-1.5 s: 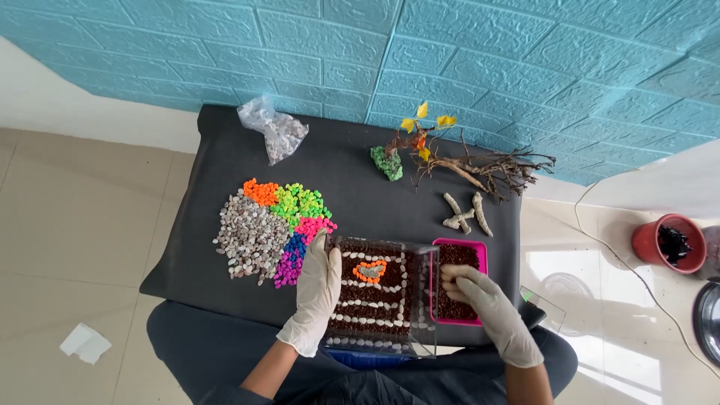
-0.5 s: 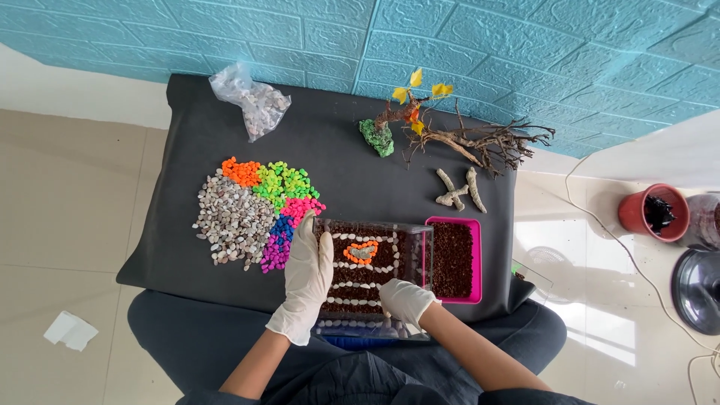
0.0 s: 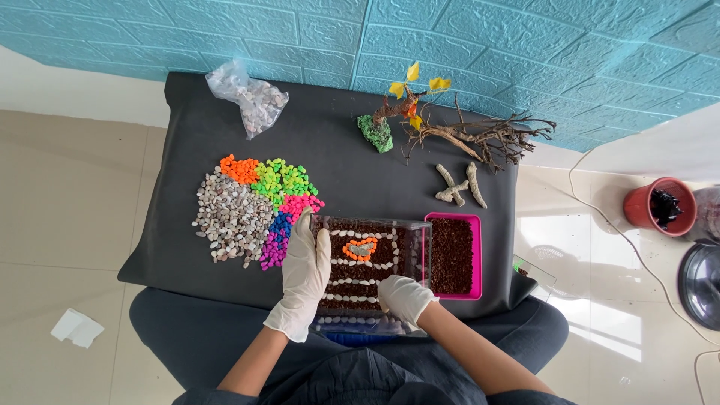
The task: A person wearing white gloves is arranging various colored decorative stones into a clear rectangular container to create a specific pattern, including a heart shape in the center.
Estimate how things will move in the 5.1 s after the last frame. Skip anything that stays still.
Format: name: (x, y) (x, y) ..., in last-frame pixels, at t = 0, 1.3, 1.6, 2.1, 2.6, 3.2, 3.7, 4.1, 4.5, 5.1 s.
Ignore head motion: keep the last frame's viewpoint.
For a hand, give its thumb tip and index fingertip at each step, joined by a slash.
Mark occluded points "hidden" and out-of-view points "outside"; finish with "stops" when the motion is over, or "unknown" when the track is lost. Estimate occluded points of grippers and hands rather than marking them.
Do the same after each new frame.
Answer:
right hand: (385, 313)/(396, 305) (376, 301)/(377, 301) (438, 263)/(431, 252) (439, 272)/(439, 254) (440, 269)/(441, 261) (454, 271)/(451, 262) (391, 292)/(381, 285) (353, 308)/(361, 304) (353, 315)/(367, 293) (367, 314)/(377, 304)

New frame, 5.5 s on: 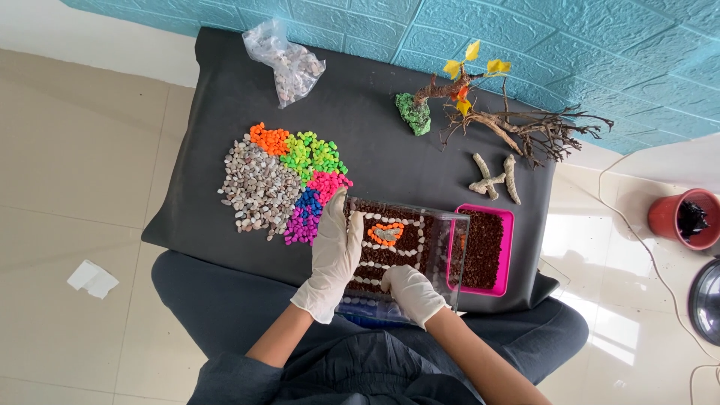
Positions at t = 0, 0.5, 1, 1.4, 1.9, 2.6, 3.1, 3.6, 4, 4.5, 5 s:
left hand: (359, 214)/(343, 184) (360, 215)/(345, 190) (357, 211)/(344, 180) (356, 215)/(347, 190) (347, 218)/(346, 195) (262, 210)/(220, 194) (288, 205)/(278, 172) (305, 165)/(300, 161) (235, 178)/(234, 171) (281, 195)/(264, 158) (278, 172)/(255, 137)
right hand: (389, 286)/(394, 297) (391, 288)/(396, 292) (384, 284)/(394, 284) (417, 281)/(403, 272) (489, 269)/(483, 268) (449, 274)/(470, 231) (452, 272)/(466, 232) (453, 270)/(464, 229) (469, 235)/(462, 235) (455, 249)/(465, 230) (450, 264)/(467, 229)

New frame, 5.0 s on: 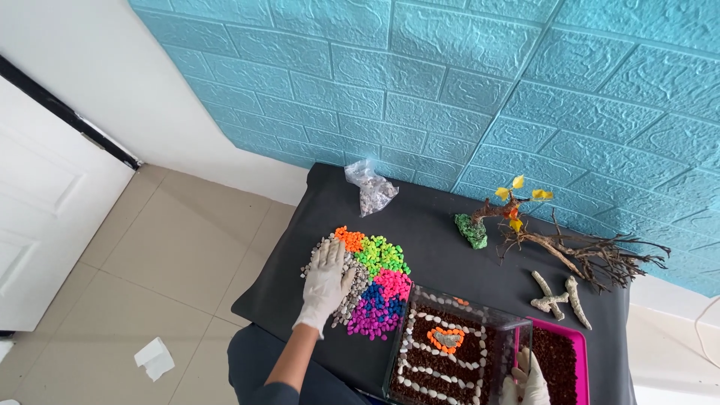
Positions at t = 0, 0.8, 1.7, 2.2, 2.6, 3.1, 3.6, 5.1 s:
left hand: (352, 270)/(339, 242) (366, 283)/(350, 250) (326, 287)/(309, 265) (343, 299)/(346, 273) (373, 304)/(377, 304) (378, 306)/(376, 305) (382, 319)/(377, 313) (382, 304)/(386, 301)
right hand: (510, 392)/(526, 353) (525, 356)/(519, 354) (505, 394)/(522, 352) (507, 388)/(523, 352) (511, 391)/(525, 352) (510, 391)/(524, 352) (509, 390)/(526, 354) (505, 387)/(525, 352)

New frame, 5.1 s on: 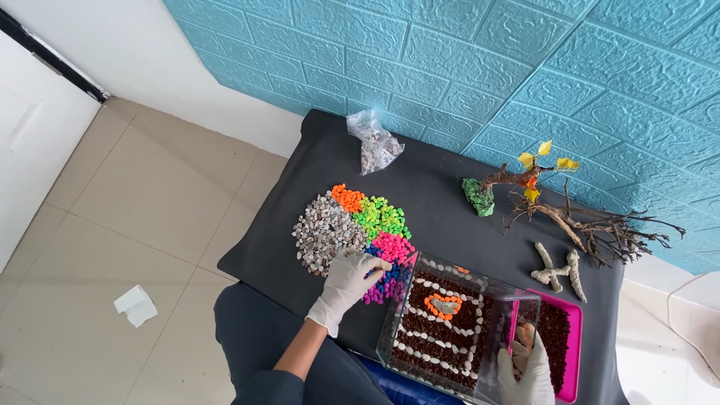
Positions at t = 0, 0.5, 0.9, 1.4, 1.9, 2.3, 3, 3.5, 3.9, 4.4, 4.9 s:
left hand: (382, 272)/(385, 269) (358, 312)/(366, 285) (360, 278)/(356, 276) (364, 269)/(366, 267) (366, 276)/(362, 276) (370, 277)/(363, 275) (382, 288)/(372, 281) (375, 280)/(370, 286) (380, 280)/(381, 277) (381, 296)/(381, 284) (375, 278)/(373, 276)

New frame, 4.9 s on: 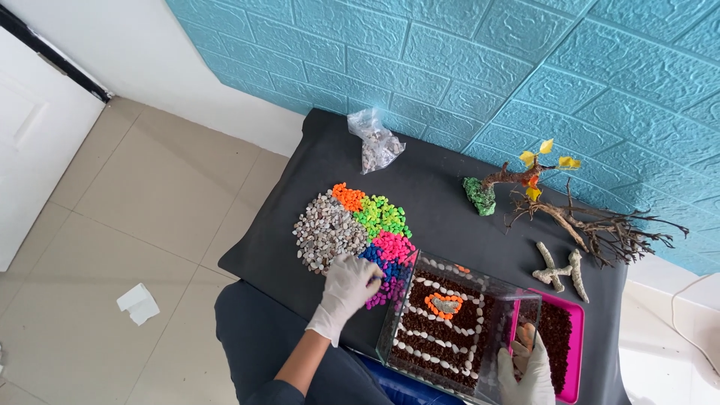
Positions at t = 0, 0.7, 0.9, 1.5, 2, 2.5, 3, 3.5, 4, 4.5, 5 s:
small bunch of blue pebbles: (372, 254) (372, 254) (372, 254) (372, 254) (372, 254) (372, 254) (372, 254) (376, 257) (380, 253) (381, 264) (389, 263)
left hand: (376, 277)/(374, 275) (377, 277)/(376, 272) (373, 290)/(375, 277) (378, 278)/(375, 268) (378, 267)/(373, 271) (372, 273)/(375, 272) (373, 271)/(375, 266) (377, 271)/(370, 266) (374, 261)/(372, 263) (379, 266)/(371, 268) (382, 266)/(384, 261)

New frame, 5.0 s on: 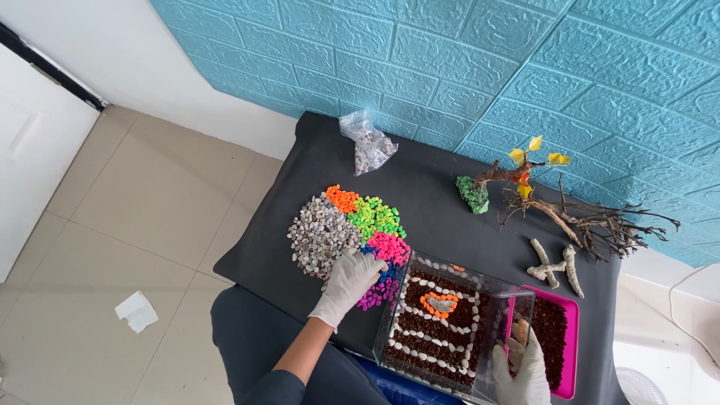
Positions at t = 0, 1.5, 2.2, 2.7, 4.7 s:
small bunch of blue pebbles: (380, 267) (368, 254) (368, 257) (370, 253) hidden
left hand: (375, 270)/(376, 265) (353, 255)/(357, 261) (367, 275)/(365, 263) (364, 264)/(363, 264) (349, 298)/(407, 253)
right hand: (498, 357)/(521, 322) (495, 362)/(521, 329) (492, 358)/(517, 326) (499, 360)/(520, 324) (458, 354)/(467, 329)

